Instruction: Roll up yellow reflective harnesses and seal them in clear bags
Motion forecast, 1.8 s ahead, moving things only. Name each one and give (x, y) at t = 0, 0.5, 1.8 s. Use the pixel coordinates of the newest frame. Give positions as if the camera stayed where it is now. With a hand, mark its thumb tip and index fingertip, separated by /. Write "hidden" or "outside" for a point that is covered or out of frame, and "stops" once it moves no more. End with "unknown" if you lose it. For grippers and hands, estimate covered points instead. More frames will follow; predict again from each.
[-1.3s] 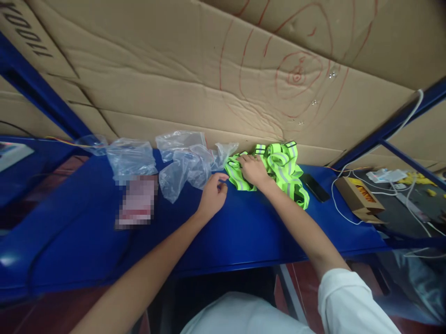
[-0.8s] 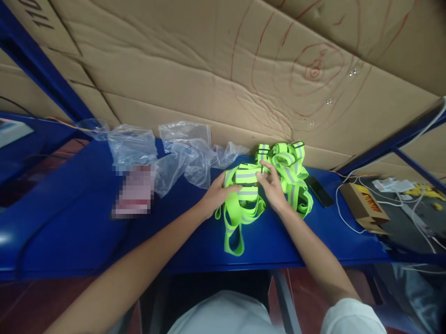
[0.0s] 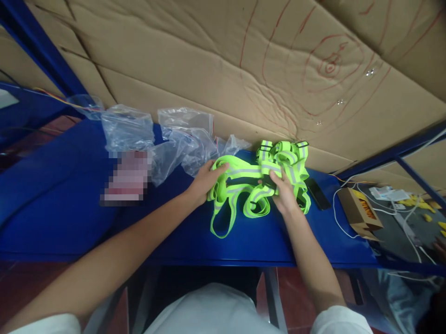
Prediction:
yellow reflective harness: (240, 186) (243, 200) (242, 201)
left hand: (233, 164)/(227, 167) (247, 192)/(248, 173) (238, 168)/(231, 155)
right hand: (265, 171)/(267, 165) (265, 171)/(255, 172) (272, 168)/(257, 175)

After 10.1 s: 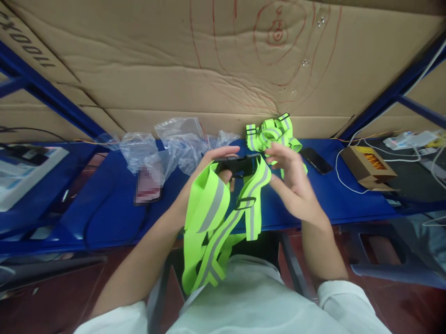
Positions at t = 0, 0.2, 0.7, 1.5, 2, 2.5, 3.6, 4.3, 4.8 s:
yellow reflective harness: (222, 209) (221, 209) (229, 215) (261, 202) (262, 202) (249, 194) (234, 175) (246, 175) (238, 172)
left hand: (235, 174)/(236, 152) (234, 175)/(234, 152) (233, 180)/(235, 156) (249, 198)/(243, 134) (250, 183)/(267, 176) (252, 130)/(246, 151) (251, 129)/(253, 113) (267, 155)/(268, 146) (255, 141)/(254, 137)
right hand: (270, 180)/(268, 152) (282, 180)/(278, 164) (226, 242)/(254, 179) (288, 186)/(276, 175) (297, 135)/(269, 161) (270, 147)/(249, 145) (241, 109)/(242, 77) (248, 109)/(252, 116) (235, 126)/(234, 123)

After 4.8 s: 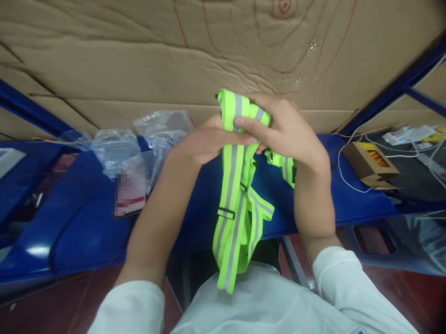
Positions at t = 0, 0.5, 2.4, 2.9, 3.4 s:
yellow reflective harness: (239, 181) (251, 159) (233, 166) (254, 153) (263, 138)
left hand: (261, 142)/(259, 136) (278, 163)/(269, 161) (262, 156)/(260, 159) (267, 156)/(269, 144) (275, 153)/(274, 140)
right hand: (234, 123)/(233, 118) (277, 73)/(275, 107) (229, 140)/(226, 122) (245, 101)/(259, 108) (252, 95)/(264, 102)

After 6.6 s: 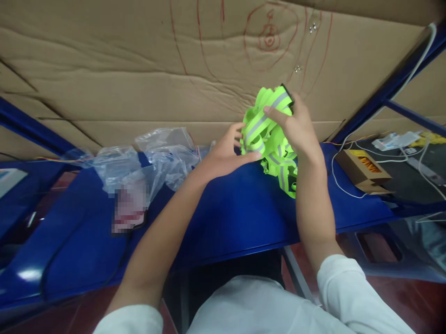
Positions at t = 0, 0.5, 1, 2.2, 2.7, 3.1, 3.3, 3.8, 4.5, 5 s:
yellow reflective harness: (265, 122) (273, 124) (262, 120) (267, 117) (260, 126) (258, 129) (249, 142) (254, 139) (243, 135) (235, 146)
left hand: (257, 153)/(247, 124) (246, 160)/(236, 155) unknown
right hand: (261, 108)/(271, 95) (278, 102)/(285, 90) (272, 110)/(281, 90) (264, 105)/(276, 90) (254, 113)/(268, 94) (253, 118)/(264, 98) (243, 132)/(251, 101) (248, 125)/(251, 106) (244, 106)/(234, 119) (224, 155)/(225, 118)

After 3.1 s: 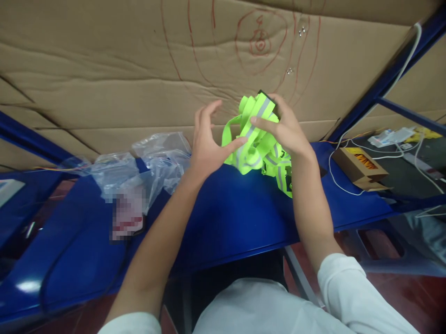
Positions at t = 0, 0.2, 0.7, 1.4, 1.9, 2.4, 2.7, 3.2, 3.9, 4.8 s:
yellow reflective harness: (252, 132) (245, 145) (249, 141) (238, 139) (231, 149) (234, 135) (229, 130) (236, 107) (236, 108) (231, 117)
left hand: (246, 138)/(231, 110) (253, 153)/(249, 133) (261, 170)/(259, 160) (245, 166)/(248, 144) (247, 164)/(244, 152) (243, 157)/(228, 156) (237, 144)/(220, 151) (221, 111)/(202, 111) (245, 120)/(240, 107) unknown
right hand: (247, 121)/(257, 102) (237, 135)/(244, 105) (242, 128)/(245, 110) (237, 110)/(229, 123) (219, 159)/(220, 123) (223, 139)/(228, 120) (221, 120)/(221, 120) (229, 109)/(237, 85) (222, 120)/(241, 86) (211, 129)/(212, 111)

